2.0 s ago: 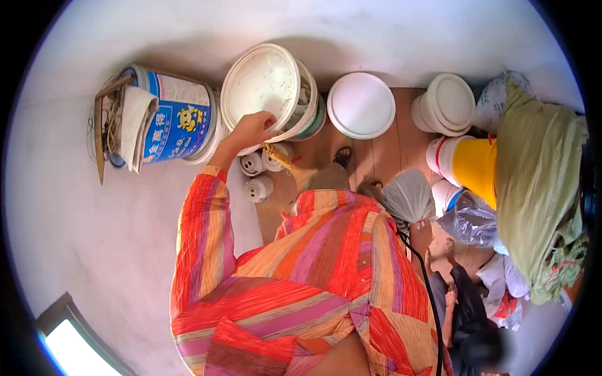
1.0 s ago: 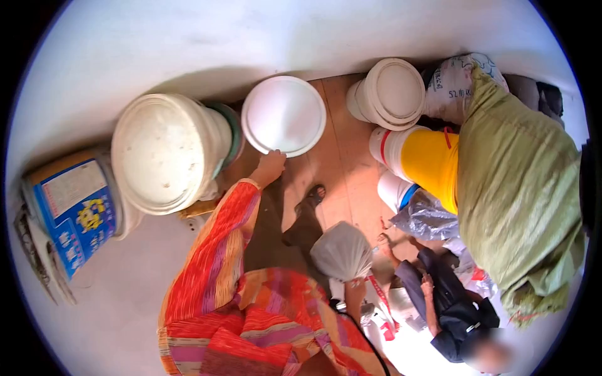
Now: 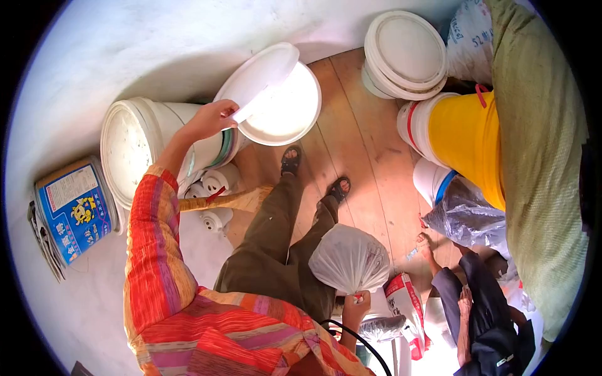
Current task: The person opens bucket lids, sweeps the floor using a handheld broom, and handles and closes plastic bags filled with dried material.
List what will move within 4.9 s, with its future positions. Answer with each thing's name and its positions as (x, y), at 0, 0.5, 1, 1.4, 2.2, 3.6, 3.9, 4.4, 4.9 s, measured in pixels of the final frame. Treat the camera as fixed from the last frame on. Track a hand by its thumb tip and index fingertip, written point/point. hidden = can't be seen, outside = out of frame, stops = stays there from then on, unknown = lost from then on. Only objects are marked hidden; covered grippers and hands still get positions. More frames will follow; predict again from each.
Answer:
white bucket lid: (257, 82) (273, 102) (273, 100) (287, 114) stops
filled white plastic bag with print: (349, 259) (352, 262) (347, 253) (338, 229) (373, 267) outside outside outside (406, 371)
left hand: (235, 124)/(236, 113) (276, 148)/(278, 140) (276, 144)/(281, 138) (269, 179)/(266, 185) (323, 223)/(334, 228) (358, 225)/(357, 230) (355, 216)/(355, 222) (380, 280)/(378, 283) (404, 287)/(403, 292)
right hand: (353, 295)/(356, 296) (354, 299)/(358, 299) (351, 288)/(355, 288) (340, 264)/(345, 264) (340, 307)/(350, 306) outside outside outside outside

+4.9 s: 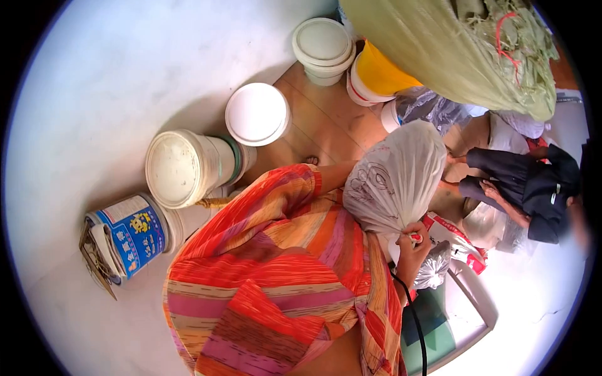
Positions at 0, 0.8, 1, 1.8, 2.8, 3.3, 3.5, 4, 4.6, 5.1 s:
filled white plastic bag with print: (395, 179) (405, 230) (397, 255) (349, 303) (354, 319) (364, 313) (370, 313) (376, 314) (405, 329) (435, 324)
clear plastic bag of dark dried material: (433, 266) (433, 266) (433, 266) (433, 266) (431, 268) (428, 266) (430, 268) (440, 282) (486, 288) (513, 271)
left hand: (384, 165)/(390, 172) (321, 151)/(324, 151) (324, 144)/(328, 143) (394, 227)/(393, 225) (433, 282)/(442, 278) (436, 278)/(439, 276) (438, 278)/(440, 279) (448, 298)/(450, 296) (503, 299)/(506, 297) (529, 276)/(529, 274)
right hand: (404, 236)/(406, 234) (418, 249)/(419, 248) (404, 270)/(403, 271) (344, 311)/(340, 311) (354, 325)/(351, 325) (361, 328)/(358, 326) (366, 330)/(362, 329) (373, 330)/(370, 329) (403, 346)/(402, 345) (435, 343)/(434, 343)

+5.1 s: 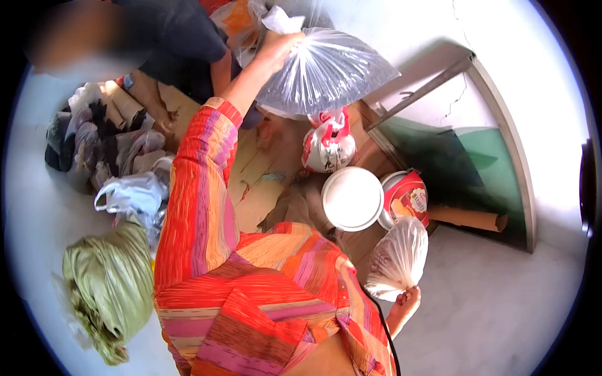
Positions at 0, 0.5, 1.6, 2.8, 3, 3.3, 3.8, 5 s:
filled white plastic bag with print: (398, 258) (387, 207) (378, 167) (294, 65) (293, 67) (299, 71) stops
clear plastic bag of dark dried material: (320, 71) (297, 63) (298, 77) (295, 97) (295, 97) (295, 97) (295, 97) hidden
white bucket lid: (353, 198) (353, 198) (353, 198) (353, 198) (353, 198) (353, 198) (353, 198) (371, 250)
left hand: (304, 38)/(300, 35) (297, 50)/(293, 50) (299, 77)/(299, 73) (277, 65)/(277, 69) (280, 73)/(280, 76) (272, 101)/(272, 102) (329, 185)/(326, 184) (359, 242)/(364, 235)
right hand: (413, 290)/(414, 288) (413, 240)/(413, 240) (405, 194)/(405, 192) (305, 56)/(307, 57) (290, 61)/(301, 54) (367, 110)/(370, 110) (350, 230)/(348, 228) (358, 256)/(356, 255)

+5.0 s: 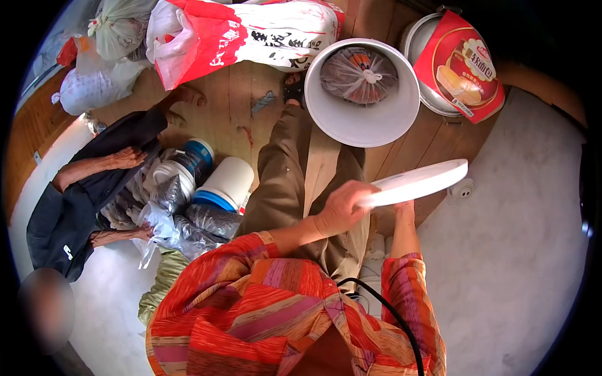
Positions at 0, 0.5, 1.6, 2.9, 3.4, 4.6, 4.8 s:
white bucket with wire handle: (361, 94) (361, 94) (361, 94) (361, 94) (361, 94) (374, 99) (372, 101)
white bucket lid: (412, 183) (409, 198) (399, 212) (366, 94) (366, 93) (381, 98) (380, 103)
left hand: (367, 204)/(372, 191) (361, 209)/(366, 195) (358, 215)/(367, 204) (313, 91)/(312, 74) (317, 94)/(315, 84) (305, 106)/(298, 91) (273, 145)/(273, 132)
right hand: (403, 177)/(401, 173) (404, 194)/(401, 190) (402, 205)/(398, 200) (397, 136)/(401, 134) (411, 129)/(406, 130) (388, 113)/(388, 118) (354, 99)/(349, 111)

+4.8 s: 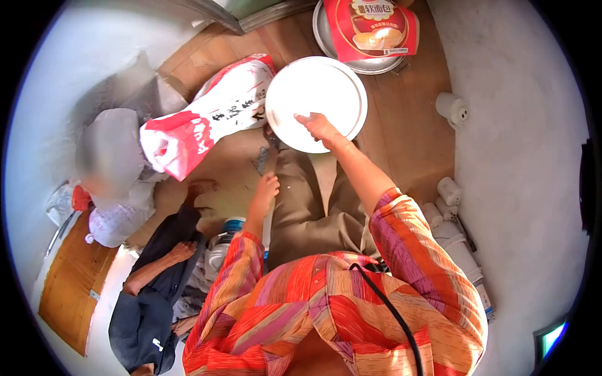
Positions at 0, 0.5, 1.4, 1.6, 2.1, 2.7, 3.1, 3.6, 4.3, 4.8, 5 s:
white bucket with wire handle: (315, 106) (354, 161) (416, 148) (415, 145) (400, 155) stops
white bucket lid: (316, 104) (384, 162) (426, 148) (427, 145) (413, 175) stops
handheld straw broom: hidden hidden hidden hidden hidden (425, 268) (425, 268) (421, 269) (396, 282) (375, 259) (353, 240)
left hand: (276, 183)/(273, 174) (245, 203)/(243, 196) (316, 266)/(312, 261) (329, 271)/(325, 265) (356, 284)/(353, 279) (424, 268)/(422, 264) (437, 267)/(432, 269) (425, 290)/(424, 289) (419, 300)/(418, 296) (382, 264)/(382, 260) (369, 243)/(363, 240)
right hand: (296, 116)/(303, 124) (427, 193)/(425, 199) (443, 153)/(445, 158) (452, 159)/(452, 162) (397, 217)/(393, 204) (365, 273)/(360, 265) (368, 286)/(362, 277) (382, 295)/(378, 286) (403, 284)/(402, 277) (411, 262)/(411, 251) (412, 252)/(412, 238)

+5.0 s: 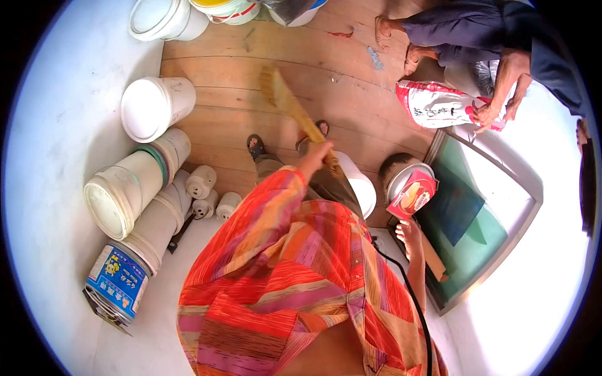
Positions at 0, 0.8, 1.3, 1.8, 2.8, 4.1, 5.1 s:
handheld straw broom: (299, 115) (256, 74) (327, 65) (357, 63) (365, 42) (272, 127) (299, 72)
left hand: (330, 149)/(328, 141) (285, 93)/(285, 96) (339, 94)/(329, 89) (359, 87)/(352, 80) (382, 64)/(373, 59) (252, 126)/(247, 124) (285, 45)/(285, 46)
right hand: (402, 224)/(401, 221) (412, 203)/(409, 200) (409, 168)/(404, 166) (405, 173)/(401, 170) (399, 174)/(394, 171) (260, 208)/(261, 204) (188, 165)/(191, 162)

